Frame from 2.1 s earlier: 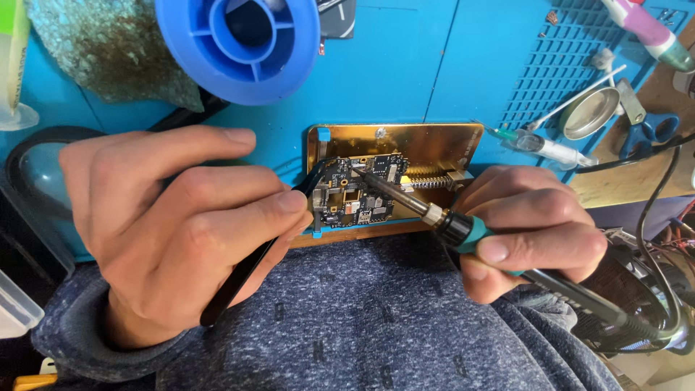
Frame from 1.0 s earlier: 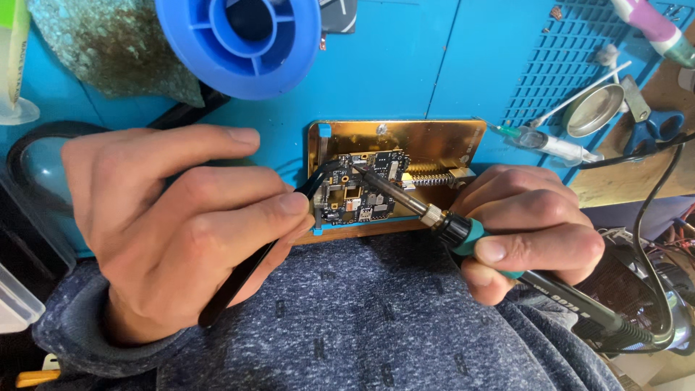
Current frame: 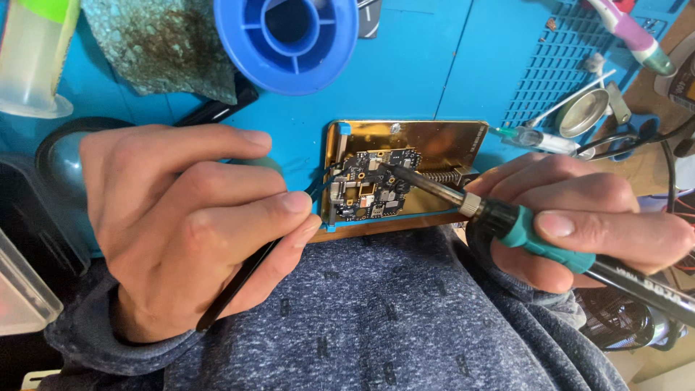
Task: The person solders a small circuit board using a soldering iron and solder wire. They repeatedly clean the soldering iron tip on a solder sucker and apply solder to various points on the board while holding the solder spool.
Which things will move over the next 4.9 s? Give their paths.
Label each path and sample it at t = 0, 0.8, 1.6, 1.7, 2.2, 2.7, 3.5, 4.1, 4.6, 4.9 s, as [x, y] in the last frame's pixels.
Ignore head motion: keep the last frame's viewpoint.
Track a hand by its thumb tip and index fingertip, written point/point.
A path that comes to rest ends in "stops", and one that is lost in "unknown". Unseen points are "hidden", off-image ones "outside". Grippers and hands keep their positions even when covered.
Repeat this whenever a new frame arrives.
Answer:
black and teal soldering iron: [526, 231] [502, 240] [501, 242] [538, 250] [526, 279] [583, 306] [463, 304] [404, 317] [396, 271] [408, 291]
black curved tweezers: [258, 254] [266, 253] [265, 253] [264, 254] outside [290, 192] [291, 113] stops
small round tip-cleaner tin with metal wool: hidden hidden hidden hidden [252, 225] [261, 241] [273, 263] [288, 243] [294, 239] [297, 243]
left hand: [318, 223]/[307, 208] [321, 222]/[309, 202] [320, 220]/[308, 205] [318, 215]/[306, 208] [245, 372]/[214, 339] [297, 236]/[323, 220] [254, 239]/[281, 227] [274, 212]/[267, 217] [277, 209]/[262, 221] [281, 212]/[266, 227]
right hand: [532, 282]/[567, 226] [499, 286]/[541, 249] [498, 293]/[537, 253] [573, 312]/[568, 237] [548, 325]/[568, 278] [625, 351]/[611, 286] [484, 342]/[488, 296] [392, 347]/[397, 325] [388, 300]/[392, 274] [397, 319]/[410, 289]

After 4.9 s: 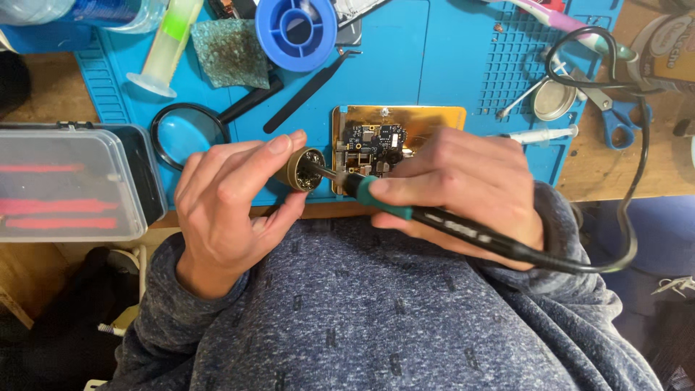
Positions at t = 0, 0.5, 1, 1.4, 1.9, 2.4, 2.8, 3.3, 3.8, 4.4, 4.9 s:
black and teal soldering iron: [378, 193] [377, 187] [376, 184] [381, 192] [401, 192] [384, 185] [384, 182] [385, 190] [380, 200] stops
right hand: [372, 219]/[378, 190] [375, 218]/[380, 184] [375, 214]/[374, 181] [378, 223]/[381, 194] [402, 220]/[403, 185] [376, 210]/[382, 182] [377, 208]/[384, 179] [373, 218]/[378, 193] [375, 224]/[373, 198] [369, 228]/[374, 202] [371, 226]/[379, 202]

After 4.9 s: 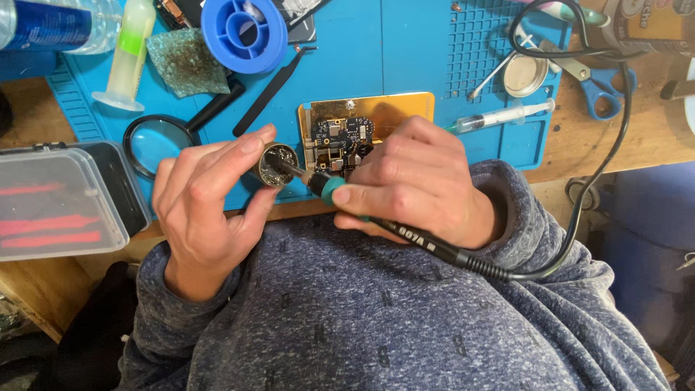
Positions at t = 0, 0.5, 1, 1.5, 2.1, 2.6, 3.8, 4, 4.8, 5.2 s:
black and teal soldering iron: [339, 193] [334, 193] [334, 193] [337, 191] [332, 191] [442, 199] [554, 102] [525, 107] [467, 116] [491, 112]
small round tip-cleaner tin with metal wool: [275, 165] [275, 163] [275, 164] [276, 164] [277, 164] [262, 181] [267, 175] hidden hidden hidden
blue solder wire spool: [244, 33] [244, 33] [244, 33] [244, 33] [244, 33] [244, 33] [255, 53] [304, 136] [346, 174] [349, 168]
left hand: [274, 165]/[254, 148] [273, 163]/[254, 145] [277, 167]/[253, 147] [274, 166]/[253, 146] [278, 167]/[248, 145] [279, 191]/[221, 151] [268, 55]/outside [320, 150]/[280, 60] [357, 168]/[339, 141] [363, 172]/[337, 150]
right hand: [335, 220]/[341, 195] [331, 216]/[331, 195] [332, 220]/[334, 194] [334, 218]/[336, 192] [334, 217]/[333, 192] [460, 210]/[462, 176] [581, 161]/[563, 131] [483, 169]/[515, 149] [398, 167]/[460, 161] [417, 167]/[488, 158]

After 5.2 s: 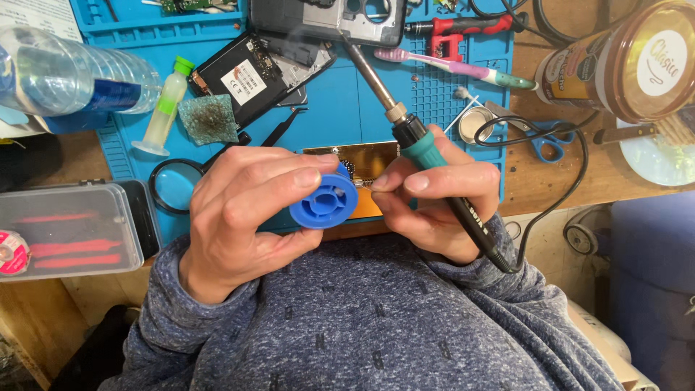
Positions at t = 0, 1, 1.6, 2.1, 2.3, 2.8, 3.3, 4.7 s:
black and teal soldering iron: [427, 155] [462, 164] [478, 175] [482, 176] [480, 177] [474, 175] [471, 176] [465, 178]
blue solder wire spool: [324, 199] [298, 188] [286, 191] [287, 190] [287, 189] [286, 189] [286, 188] [294, 192]
left hand: [335, 202]/[307, 181] [303, 209]/[260, 169] [296, 219]/[236, 163] [304, 215]/[236, 160] [301, 214]/[237, 159] [303, 221]/[236, 160] [305, 221]/[239, 160] [317, 217]/[253, 166]
right hand: [380, 199]/[423, 188] [518, 223]/[477, 182] [519, 180]/[506, 168] [523, 182]/[507, 170] [525, 188]/[504, 171] [520, 181]/[505, 166] [517, 178]/[503, 166] [510, 180]/[497, 168]

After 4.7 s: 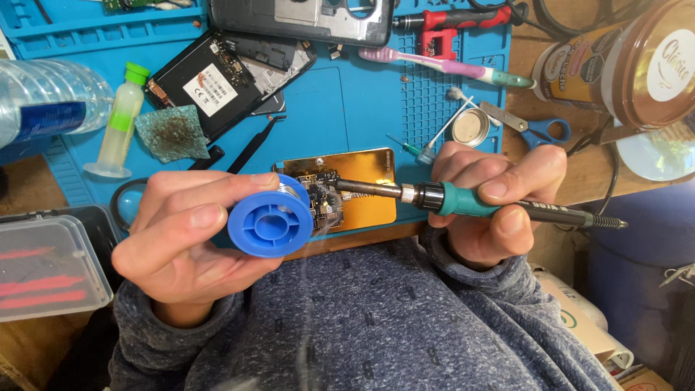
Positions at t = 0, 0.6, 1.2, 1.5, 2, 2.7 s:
black and teal soldering iron: [459, 202] [463, 204] [511, 202] [518, 202] [437, 194] [423, 192]
black curved tweezers: [250, 150] [250, 150] [247, 152] [245, 153] [243, 155] [200, 194]
blue solder wire spool: [271, 219] [260, 205] [326, 114] [320, 114] stops
left hand: [298, 249]/[218, 210] [275, 229]/[244, 190] [331, 135]/[314, 131] [311, 145]/[320, 121] [263, 151]/[224, 148] [211, 201]/[217, 140]
right hand: [510, 209]/[495, 191] [511, 212]/[497, 193] [504, 228]/[527, 193] [532, 233]/[531, 196] [460, 205]/[458, 181] [434, 195]/[444, 179]

